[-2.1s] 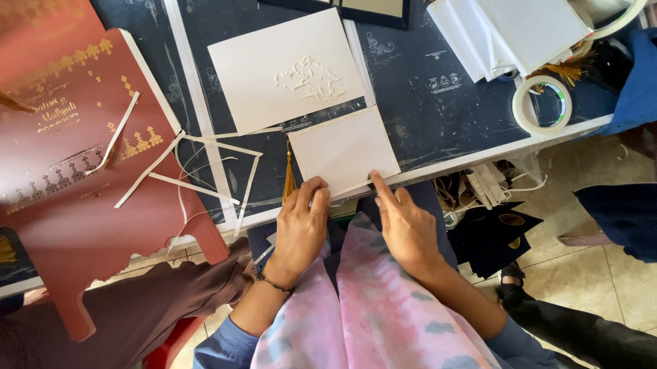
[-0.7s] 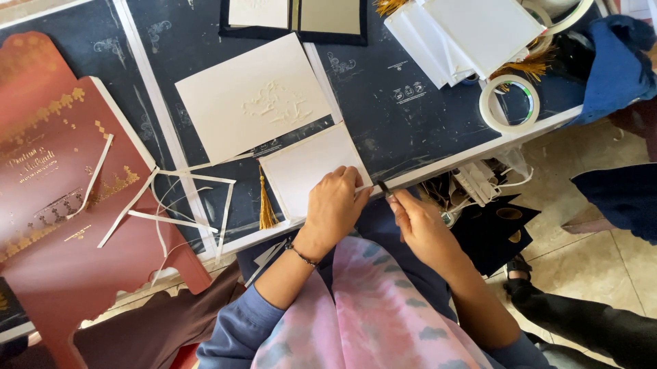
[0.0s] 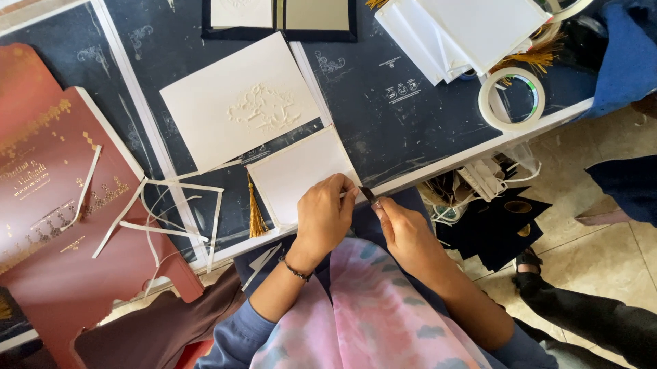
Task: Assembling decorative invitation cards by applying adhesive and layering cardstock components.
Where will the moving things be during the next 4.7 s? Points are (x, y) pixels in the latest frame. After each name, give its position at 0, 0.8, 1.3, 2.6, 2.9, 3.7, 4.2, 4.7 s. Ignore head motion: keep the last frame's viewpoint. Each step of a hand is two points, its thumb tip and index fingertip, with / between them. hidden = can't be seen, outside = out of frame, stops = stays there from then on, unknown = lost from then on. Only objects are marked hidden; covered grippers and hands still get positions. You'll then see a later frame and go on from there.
pink utility knife: (376, 204) (376, 199) (372, 201) (373, 203) (380, 200) (372, 204) (377, 222) (348, 250)
white tape backing strip: hidden hidden hidden hidden (352, 197) (350, 199) (298, 224) (295, 252)
left hand: (354, 190)/(350, 197) (356, 192)/(353, 198) (356, 193)/(352, 199) (352, 199)/(348, 203) (356, 196)/(352, 199) (359, 194)/(359, 200) (268, 200)/(272, 185) (281, 233)/(280, 233)
right hand: (377, 211)/(372, 207) (378, 207)/(377, 204) (376, 213)/(377, 205) (374, 215)/(377, 210) (381, 213)/(381, 209) (373, 218)/(376, 214) (375, 229)/(377, 232) (350, 254)/(355, 264)

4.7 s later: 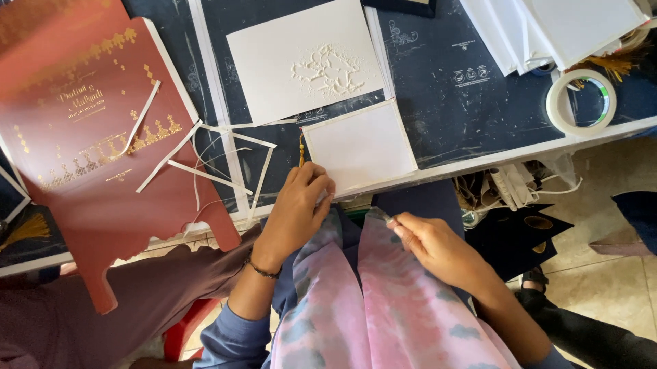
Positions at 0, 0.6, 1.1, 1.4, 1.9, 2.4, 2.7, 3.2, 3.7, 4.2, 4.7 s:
pink utility knife: (395, 225) (379, 196) (345, 184) (344, 182) (341, 187) (342, 188) (342, 188) (340, 190) (339, 190) (338, 191) (350, 184)
white tape backing strip: (348, 216) (339, 245) (357, 231) (358, 229) (348, 232) (334, 238) (329, 238) (331, 249) (294, 219) (374, 242) (289, 189)
left hand: (330, 197)/(330, 197) (329, 221)/(333, 224) (334, 217)/(319, 215) (330, 205)/(325, 199) (332, 210)/(337, 206) (326, 227)/(338, 218) (318, 224)/(330, 212) (318, 223)/(328, 211) (296, 199)/(312, 205) (357, 233)/(367, 232) (272, 196)/(274, 188)
right hand: (398, 229)/(400, 241) (385, 200)/(378, 198) (349, 188)/(360, 186) (350, 185)/(360, 183) (347, 191)/(354, 188) (353, 190)/(361, 188) (352, 192)/(362, 189) (355, 187)/(359, 188) (360, 187)/(358, 191) (366, 189)/(358, 190) (359, 189)/(364, 187)

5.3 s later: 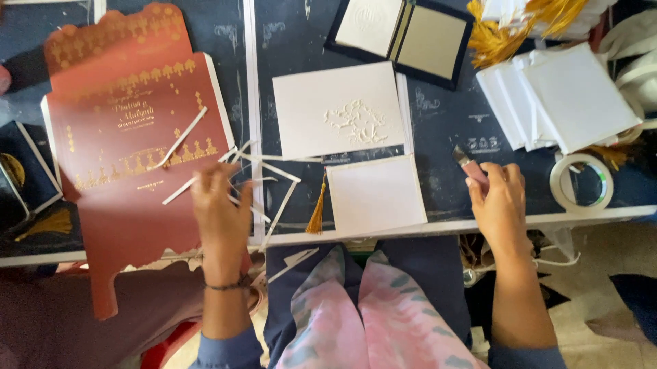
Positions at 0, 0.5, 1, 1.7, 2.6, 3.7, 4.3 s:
pink utility knife: (474, 172) (482, 185) stops
white tape backing strip: (234, 162) (224, 181) stops
left hand: (253, 187)/(242, 169) (323, 203)/(320, 194) (318, 199)/(320, 192) (318, 199)/(319, 193) (335, 211)/(334, 202) (335, 213)/(335, 208) (341, 240)/(340, 205)
right hand: (471, 181)/(483, 169) (352, 158)/(357, 123) (356, 141)/(356, 121) (405, 132)/(382, 134) (429, 252)/(424, 219) (370, 262)/(369, 227) (380, 156)/(379, 132)

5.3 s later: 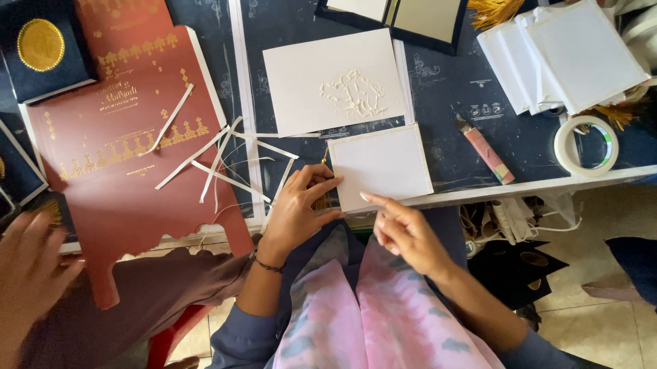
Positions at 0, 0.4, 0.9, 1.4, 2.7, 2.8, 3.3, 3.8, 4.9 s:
right hand: (379, 221)/(363, 197) (366, 232)/(345, 206) (380, 232)/(357, 205) (382, 233)/(363, 205) (350, 133)/(355, 110) (363, 126)/(365, 105) (423, 221)/(415, 183) (393, 239)/(402, 195) (396, 234)/(396, 193)

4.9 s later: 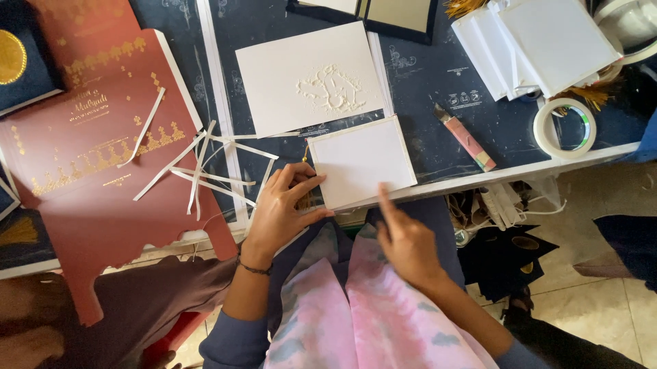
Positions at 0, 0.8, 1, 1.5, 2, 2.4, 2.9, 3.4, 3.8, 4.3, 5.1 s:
white card with gold tassel: (361, 163) (361, 163) (361, 163) (364, 163) (403, 148) (331, 181) (343, 193) (342, 177) stops
pink utility knife: (465, 138) (465, 138) (465, 138) (465, 138) (465, 138) (465, 138) (465, 138) (465, 138) (465, 138) (458, 133) (358, 230)
left hand: (333, 210)/(324, 177) (323, 196)/(324, 177) (322, 196)/(323, 176) (321, 196)/(321, 175) (314, 193)/(328, 174) (306, 198)/(311, 185) (314, 193)/(320, 178) (305, 177)/(308, 159) (295, 184)/(292, 161) (292, 187)/(285, 163) (320, 228)/(313, 208)
right hand: (383, 228)/(378, 187) (430, 203)/(437, 175) (414, 189)/(426, 160) (406, 169)/(408, 163) (433, 172)/(438, 162) (337, 247)/(338, 223) (404, 198)/(403, 173) (424, 178)/(422, 167) (449, 161)/(447, 152) (459, 138)/(465, 120) (357, 239)/(347, 220)

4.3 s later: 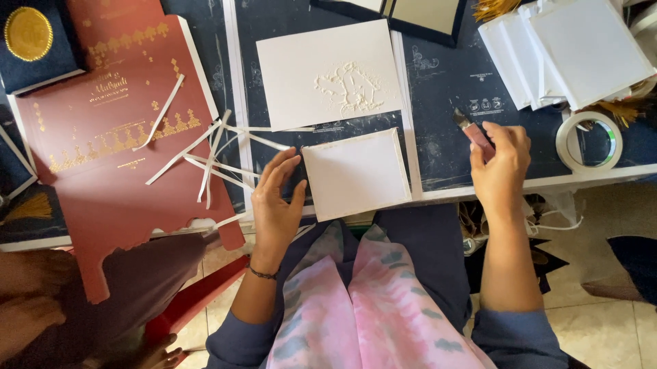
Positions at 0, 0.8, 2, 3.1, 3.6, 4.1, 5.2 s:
pink utility knife: (477, 138) (365, 233) hidden hidden hidden hidden hidden
left hand: (304, 181)/(299, 157) (329, 225)/(324, 205) (322, 217)/(323, 206) (324, 218)/(323, 206) (325, 217)/(323, 206) (325, 218)/(324, 206) (323, 223)/(325, 208)
right hand: (478, 145)/(486, 126) (366, 240)/(358, 219) (352, 241)/(334, 214) (353, 244)/(333, 214) (348, 244)/(332, 215) stops

